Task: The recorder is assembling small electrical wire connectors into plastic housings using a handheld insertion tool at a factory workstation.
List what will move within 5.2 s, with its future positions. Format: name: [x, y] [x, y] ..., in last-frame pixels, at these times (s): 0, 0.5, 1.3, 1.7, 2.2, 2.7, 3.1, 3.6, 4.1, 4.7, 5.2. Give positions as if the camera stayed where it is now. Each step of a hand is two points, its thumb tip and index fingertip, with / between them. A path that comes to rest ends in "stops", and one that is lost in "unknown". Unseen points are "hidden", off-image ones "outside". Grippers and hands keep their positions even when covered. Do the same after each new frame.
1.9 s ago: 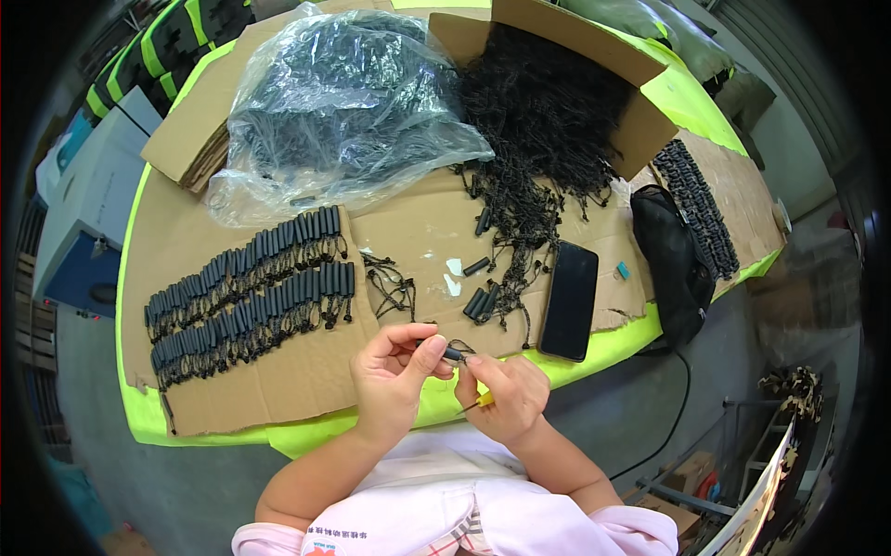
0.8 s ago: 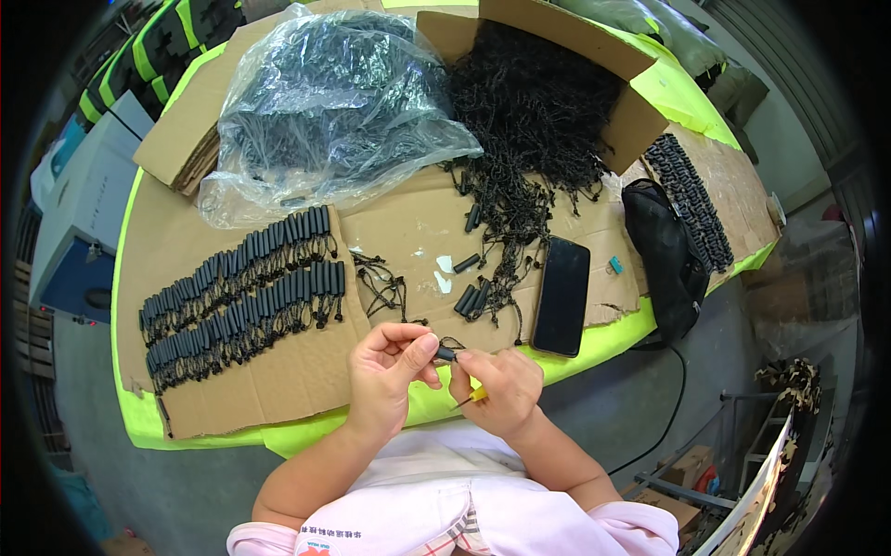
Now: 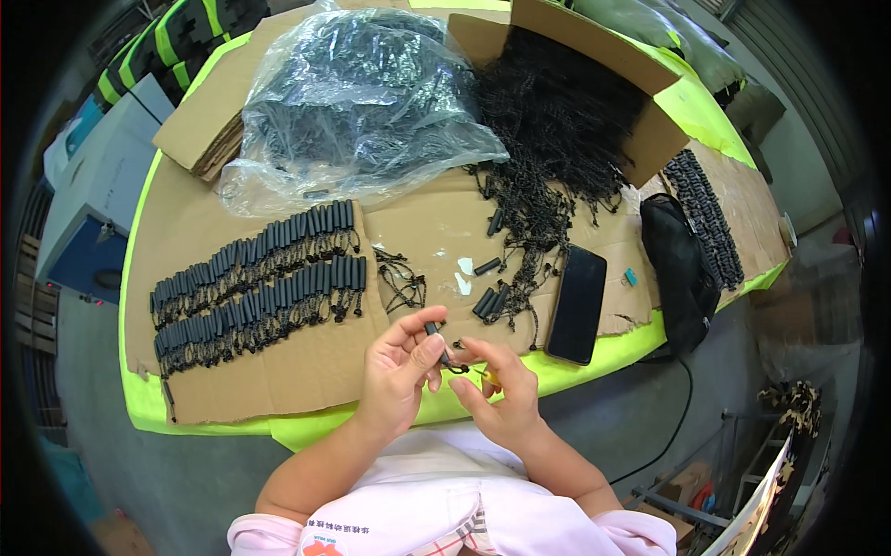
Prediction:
yellow-handled insertion tool: [490, 377] [482, 370] [470, 359] [488, 345] [534, 346] [529, 336] [524, 345] [497, 336] [465, 339] [544, 211] [528, 259]
black cylindrical housing: [437, 342] [434, 346] [229, 386] [176, 392] stops
black wire loop with connector: [457, 367] hidden hidden [181, 414] stops
handful of black cylindrical housings: hidden hidden hidden hidden hidden [392, 148] [423, 158] [457, 192] [481, 250] [478, 253] [475, 257]
bunch of black wire loops: [537, 215] [537, 215] [537, 215] [537, 215] [537, 215] [537, 215] [537, 215] [537, 215] [537, 215] [528, 204] [525, 230]
left hand: [439, 340]/[442, 310] [441, 349]/[415, 330] [178, 389]/[170, 380] [244, 311]/[237, 294] [410, 172]/[396, 148] [418, 152]/[389, 128] [416, 163]/[412, 141] [464, 201]/[463, 186] [483, 256]/[481, 234] [461, 265]/[462, 226] [453, 268]/[456, 247]
right hand: [461, 375]/[469, 343] [458, 370]/[451, 338] [460, 362]/[462, 319] [479, 348]/[484, 315] [521, 345]/[529, 321] [520, 336]/[528, 315] [517, 345]/[522, 324] [489, 340]/[505, 315] [461, 345]/[467, 323] [533, 212]/[546, 184] [522, 260]/[530, 240]

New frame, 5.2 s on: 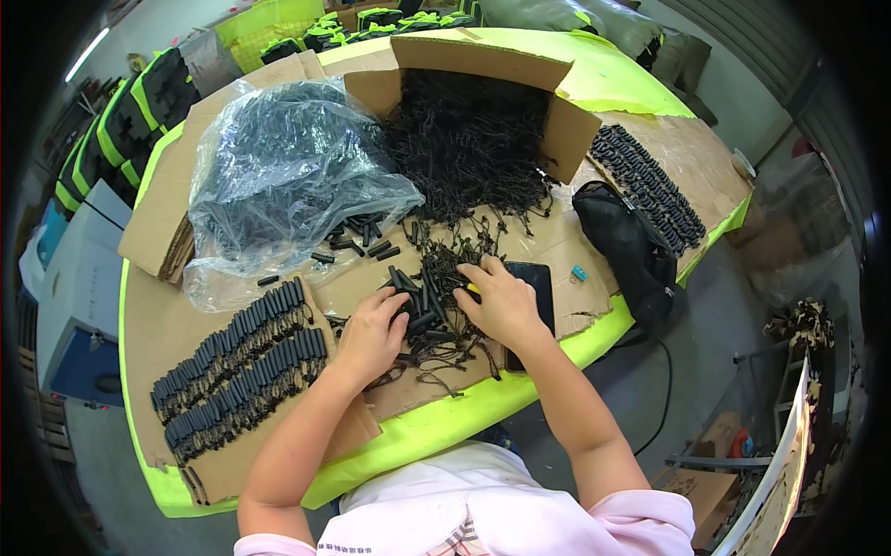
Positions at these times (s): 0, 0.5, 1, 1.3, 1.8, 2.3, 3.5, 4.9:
yellow-handled insertion tool: [472, 288] [442, 244] [525, 309] [495, 359] [451, 449] [450, 449] hidden [483, 292]
black cylindrical housing: hidden hidden hidden [386, 311] [394, 419] [395, 429] hidden hidden
black wire loop with connector: hidden hidden [501, 317] [466, 367] [423, 428] [418, 444] hidden hidden
left hand: [403, 315]/[402, 295] [381, 308]/[379, 297] [384, 317]/[378, 300] [390, 324]/[386, 295] [388, 420]/[390, 402] [395, 435]/[389, 395] [258, 434]/[244, 420] [401, 347]/[395, 336]
right hand: [467, 290]/[469, 269] [440, 247]/[448, 239] [500, 313]/[510, 307] [463, 363]/[468, 363] [424, 430]/[432, 431] [419, 445]/[424, 443] [417, 428]/[398, 396] [458, 286]/[454, 280]

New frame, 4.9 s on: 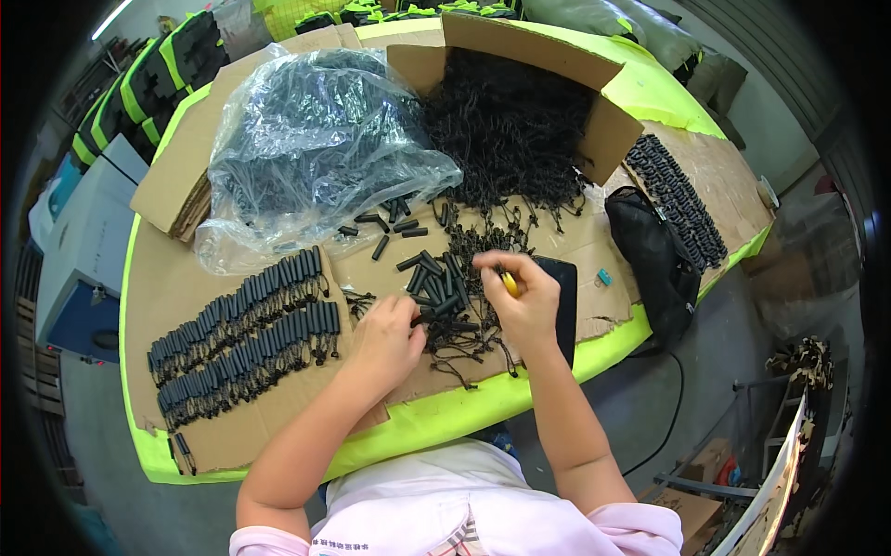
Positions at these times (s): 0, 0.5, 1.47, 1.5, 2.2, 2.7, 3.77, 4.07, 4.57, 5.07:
yellow-handled insertion tool: [510, 284] [463, 418] [458, 409] [459, 406] [434, 408] [415, 410] [456, 387] [464, 380] [519, 311] [522, 317]
black cylindrical housing: [420, 318] [404, 379] [402, 389] [403, 389] [364, 382] [363, 400] [185, 443] stops
black wire loop with connector: [477, 268] [432, 388] hidden hidden [399, 398] [399, 405] hidden hidden hidden hidden
left hand: [416, 331]/[411, 319] [401, 375]/[400, 351] [411, 395]/[401, 358] [413, 395]/[403, 358] [375, 378]/[359, 362] [376, 396]/[349, 383] [187, 438]/[173, 434] [176, 436]/[161, 434] [377, 339]/[382, 319] [415, 318]/[420, 308]
right hand: [484, 274]/[481, 267] [435, 394]/[435, 379] [422, 409]/[421, 401] [422, 408]/[421, 401] [427, 406]/[407, 382] [414, 412]/[400, 377] [444, 391]/[439, 358] [454, 382]/[455, 352] [503, 301]/[507, 292] [469, 256]/[476, 252]

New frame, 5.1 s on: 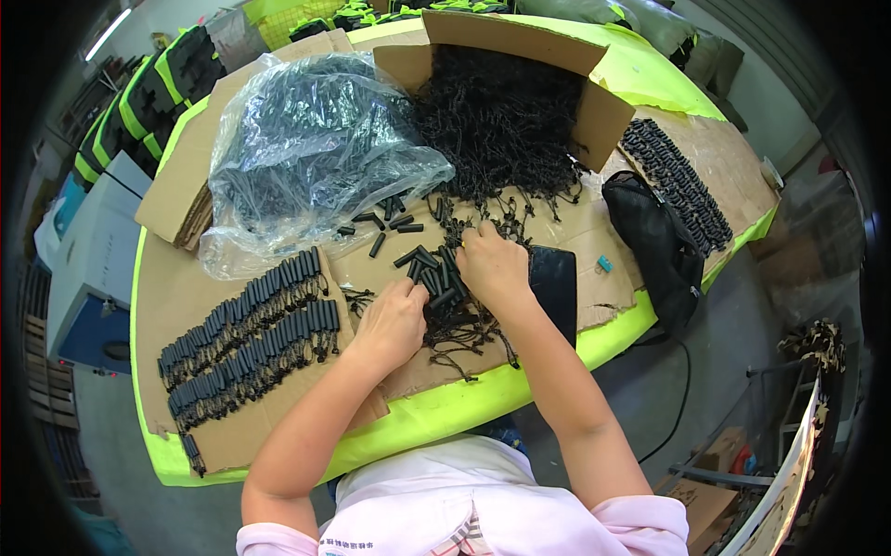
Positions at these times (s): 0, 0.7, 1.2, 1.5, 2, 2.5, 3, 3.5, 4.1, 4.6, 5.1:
yellow-handled insertion tool: [519, 307] [523, 316] [464, 412] [453, 400] [454, 389] [466, 358] [456, 357] [446, 355] [452, 366] [452, 360] [498, 334]
black cylindrical housing: hidden [409, 317] [394, 367] [388, 355] [403, 342] [404, 335] [384, 330] [401, 345] [378, 335] [379, 385] [279, 418]
black wire loop with connector: hidden [502, 290] [434, 375] [429, 362] [427, 359] [424, 356] [422, 353] [423, 356] [423, 361] [407, 415] hidden
black wire loop with connector: hidden hidden hidden hidden hidden hidden hidden hidden hidden [428, 354] [467, 349]
left hand: [415, 313]/[419, 303] [407, 331]/[418, 294] [405, 367]/[395, 344] [405, 357]/[387, 338] [413, 349]/[404, 322] [417, 342]/[409, 306] [398, 334]/[383, 315] [429, 352]/[405, 335] [383, 331]/[374, 317] [388, 393]/[373, 366] [217, 424]/[207, 416]
right hand: [465, 250]/[472, 246] [510, 288]/[497, 278] [442, 382]/[440, 369] [445, 372]/[439, 357] [446, 361]/[439, 349] [432, 362]/[436, 336] [439, 357]/[432, 323] [448, 359]/[441, 309] [422, 370]/[420, 344] [426, 358]/[430, 353] [465, 324]/[466, 319]

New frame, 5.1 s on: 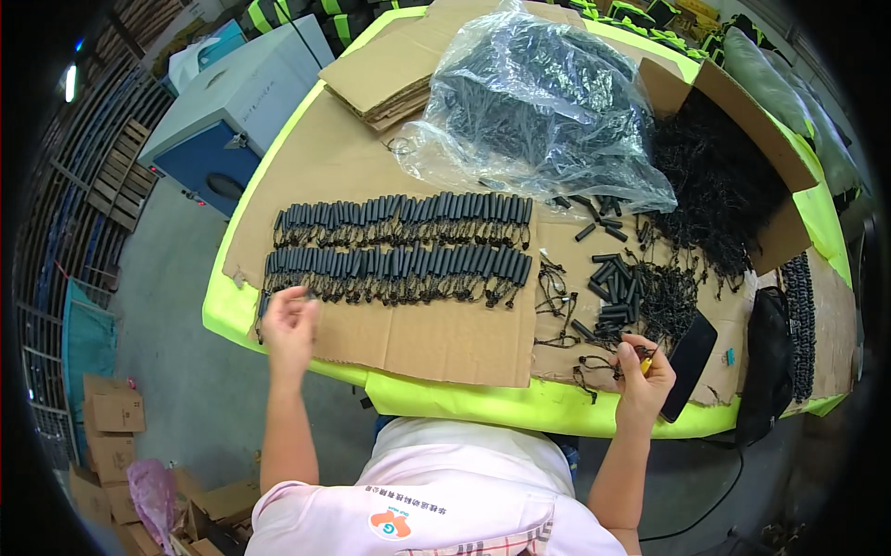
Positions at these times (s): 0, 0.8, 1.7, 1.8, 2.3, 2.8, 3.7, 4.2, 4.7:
yellow-handled insertion tool: [645, 366] [590, 404] [624, 402] [621, 408] [605, 415] [592, 413] [580, 396] [574, 387] [669, 299]
black cylindrical housing: [475, 348] [313, 315] [313, 315] [313, 315] [313, 315] [313, 315] [313, 315] [313, 315] hidden
black cylindrical housing: hidden hidden hidden [610, 331] [603, 366] [603, 367] [591, 348] [480, 322] [405, 316]
black wire loop with connector: [613, 364] hidden [607, 371] [605, 376] [600, 379] [594, 375] [581, 374] hidden hidden
left hand: [316, 304]/[309, 291] [582, 399]/[598, 383] [578, 337]/[593, 325] [593, 337]/[602, 324] [586, 348]/[582, 338] [583, 354]/[573, 346] [579, 343]/[572, 323] [464, 324]/[459, 308] [359, 290]/[355, 277]
right hand: [625, 342]/[625, 339] [565, 404]/[566, 387] [606, 377]/[608, 370] [600, 383]/[608, 376] [596, 387]/[610, 384] [597, 384]/[607, 381] [584, 393]/[601, 361] [567, 386]/[581, 360] [667, 297]/[672, 296]

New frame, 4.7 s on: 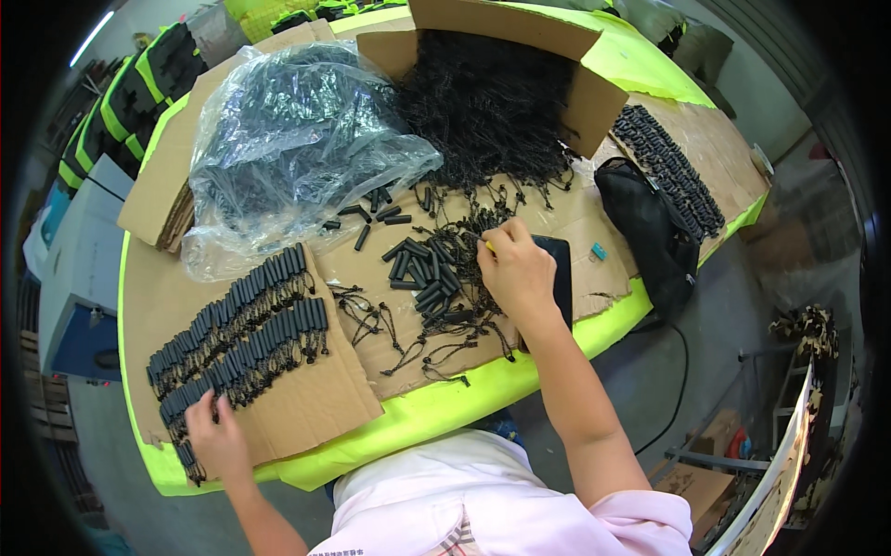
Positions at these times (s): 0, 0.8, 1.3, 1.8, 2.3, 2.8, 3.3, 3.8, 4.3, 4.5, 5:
yellow-handled insertion tool: [489, 246] [487, 369] [470, 373] [467, 376] [456, 377] [444, 378] [433, 379] [464, 353] [491, 345] stops
black cylindrical housing: [252, 411] [199, 439] stops
black cylindrical housing: hidden [421, 330] [421, 351] [419, 351] [405, 341] [399, 345] [401, 360] [291, 424] [228, 457] [211, 465] [212, 454]
black wire loop with connector: hidden [438, 363] [435, 388] [429, 385] [427, 366] [424, 364] [420, 371] hidden hidden hidden [218, 470]
left hand: [226, 403]/[217, 394] [424, 336]/[424, 306] [423, 360]/[417, 326] [424, 358]/[410, 323] [402, 346]/[397, 314] [402, 352]/[383, 327] [398, 370]/[372, 351] [212, 456]/[200, 442] [217, 448]/[200, 444] [213, 447]/[206, 448] [217, 452]/[212, 458]
right hand: [485, 246]/[491, 241] [450, 368]/[445, 360] [434, 379]/[433, 373] [436, 372]/[432, 372] [443, 379]/[432, 346] [452, 382]/[435, 349] [429, 389]/[421, 347] [452, 355]/[451, 330] [473, 341]/[470, 322] stops

